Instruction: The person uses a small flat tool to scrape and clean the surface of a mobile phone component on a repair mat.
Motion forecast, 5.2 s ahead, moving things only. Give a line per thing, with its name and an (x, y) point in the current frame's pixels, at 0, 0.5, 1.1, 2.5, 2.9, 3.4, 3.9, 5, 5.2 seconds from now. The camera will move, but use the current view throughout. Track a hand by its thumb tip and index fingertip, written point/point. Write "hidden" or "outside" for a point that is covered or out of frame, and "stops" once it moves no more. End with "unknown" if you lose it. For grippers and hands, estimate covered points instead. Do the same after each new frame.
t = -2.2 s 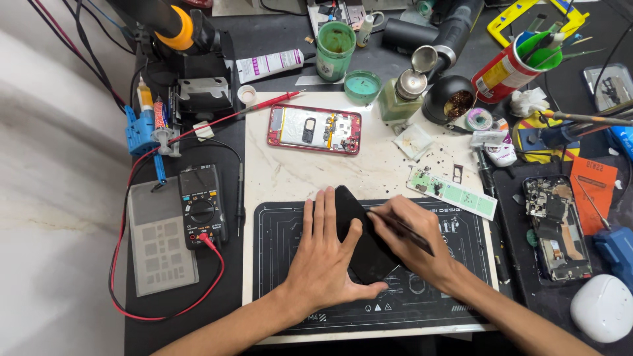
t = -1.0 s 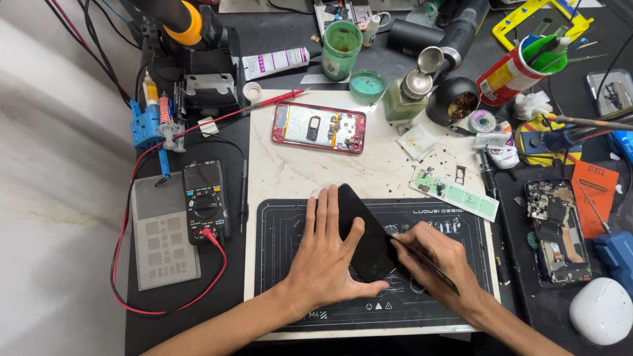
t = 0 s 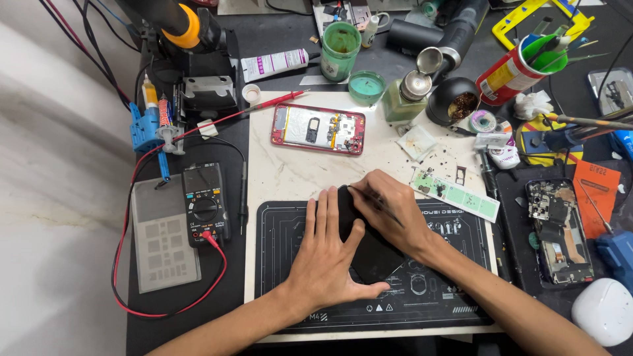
thin flat metal scraping tool: (380, 206) (388, 217) (427, 262) (391, 220) (383, 209) (399, 228) (430, 268) (381, 211) (392, 220)
right hand: (353, 197)/(359, 192) (361, 206)/(367, 201) (395, 249)/(398, 241) (362, 208)/(371, 203) (357, 199)/(365, 195) (370, 216)/(378, 212) (401, 254)/(403, 246) (355, 202)/(362, 197) (364, 210)/(371, 204)

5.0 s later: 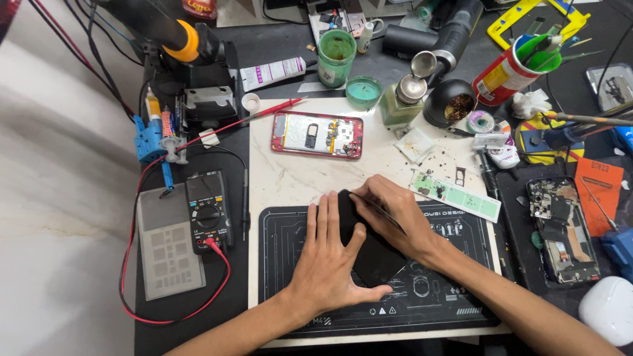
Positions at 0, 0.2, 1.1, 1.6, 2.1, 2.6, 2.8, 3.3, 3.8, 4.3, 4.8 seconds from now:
thin flat metal scraping tool: (381, 213) (391, 222) (432, 263) (391, 217) (395, 225) (428, 265) (426, 263) (386, 216) (393, 222) (436, 275) (411, 241)
right hand: (354, 204)/(361, 199) (364, 212)/(370, 206) (399, 249)/(402, 242) (362, 209)/(369, 203) (366, 213)/(374, 208) (398, 252)/(401, 244) (396, 248)/(400, 241) (360, 207)/(365, 201) (365, 213)/(372, 209) (407, 262)/(407, 251) (381, 230)/(385, 224)

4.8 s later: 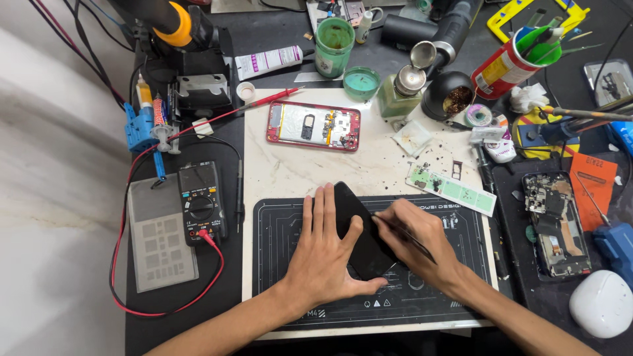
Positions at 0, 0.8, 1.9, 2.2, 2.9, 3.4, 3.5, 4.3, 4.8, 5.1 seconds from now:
thin flat metal scraping tool: (408, 237) (392, 222) (411, 242) (381, 207) (387, 218) (401, 236) (407, 243) (425, 262) (381, 213) (379, 207)
right hand: (378, 227)/(383, 221) (363, 211)/(372, 207) (383, 231)/(388, 225) (354, 198)/(361, 194) (360, 207)/(366, 203) (377, 226)/(380, 220) (382, 234)/(385, 226) (396, 249)/(402, 244) (358, 204)/(365, 200) (355, 200)/(361, 196)

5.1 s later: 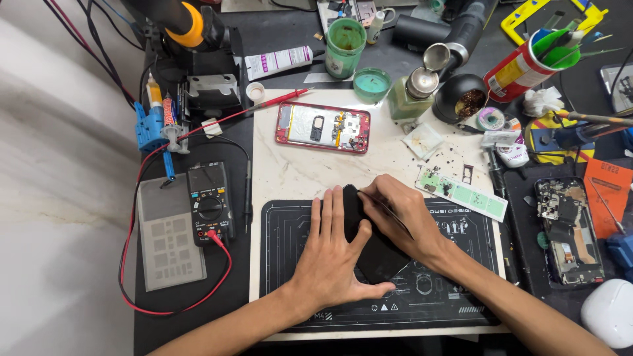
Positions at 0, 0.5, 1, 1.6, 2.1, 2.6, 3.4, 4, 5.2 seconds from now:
thin flat metal scraping tool: (388, 211) (415, 242) (441, 272) (407, 233) (386, 205) (386, 204) (392, 204) (445, 271) (407, 231)
right hand: (363, 202)/(369, 198) (387, 232)/(391, 223) (410, 260)/(412, 254) (377, 220)/(385, 216) (357, 195)/(365, 193) (358, 193)/(366, 190) (364, 198)/(370, 196) (410, 258)/(416, 254) (379, 224)/(385, 218)

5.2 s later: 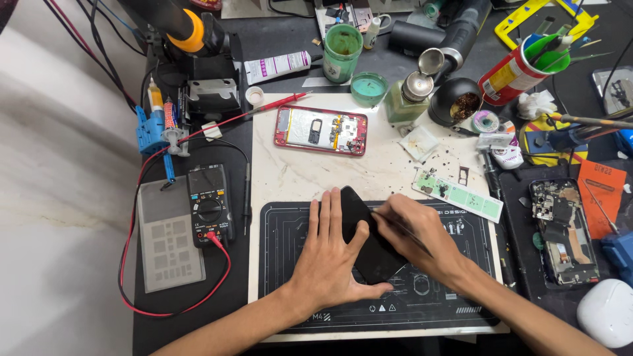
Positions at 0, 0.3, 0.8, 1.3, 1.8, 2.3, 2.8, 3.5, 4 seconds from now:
thin flat metal scraping tool: (405, 231) (430, 263) (422, 250) (379, 201) (413, 241) (429, 265) (379, 203) (430, 260) (413, 243)
left hand: (391, 292)/(362, 223) (390, 291)/(361, 222) (390, 290)/(359, 221) (391, 291)/(361, 219) (390, 291)/(362, 222) (390, 292)/(361, 222) (390, 289)/(360, 221) (391, 290)/(349, 201) (391, 289)/(352, 203)
right hand: (378, 224)/(384, 219) (402, 254)/(409, 249) (393, 242)/(398, 234) (353, 194)/(363, 192) (386, 230)/(389, 224) (406, 258)/(409, 251) (357, 197)/(366, 193) (400, 247)/(403, 240) (392, 237)/(396, 233)

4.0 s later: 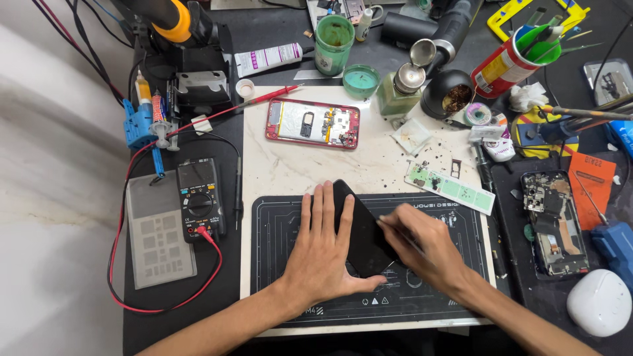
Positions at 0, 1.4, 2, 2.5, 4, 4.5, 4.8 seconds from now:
thin flat metal scraping tool: (405, 237) (394, 223) (400, 231) (409, 237) (373, 202) (412, 240) (429, 262)
right hand: (384, 232)/(389, 227) (368, 214)/(371, 208) (374, 220)/(377, 214) (386, 234)/(393, 228) (353, 197)/(360, 195) (383, 229)/(387, 225) (402, 253)/(406, 247)

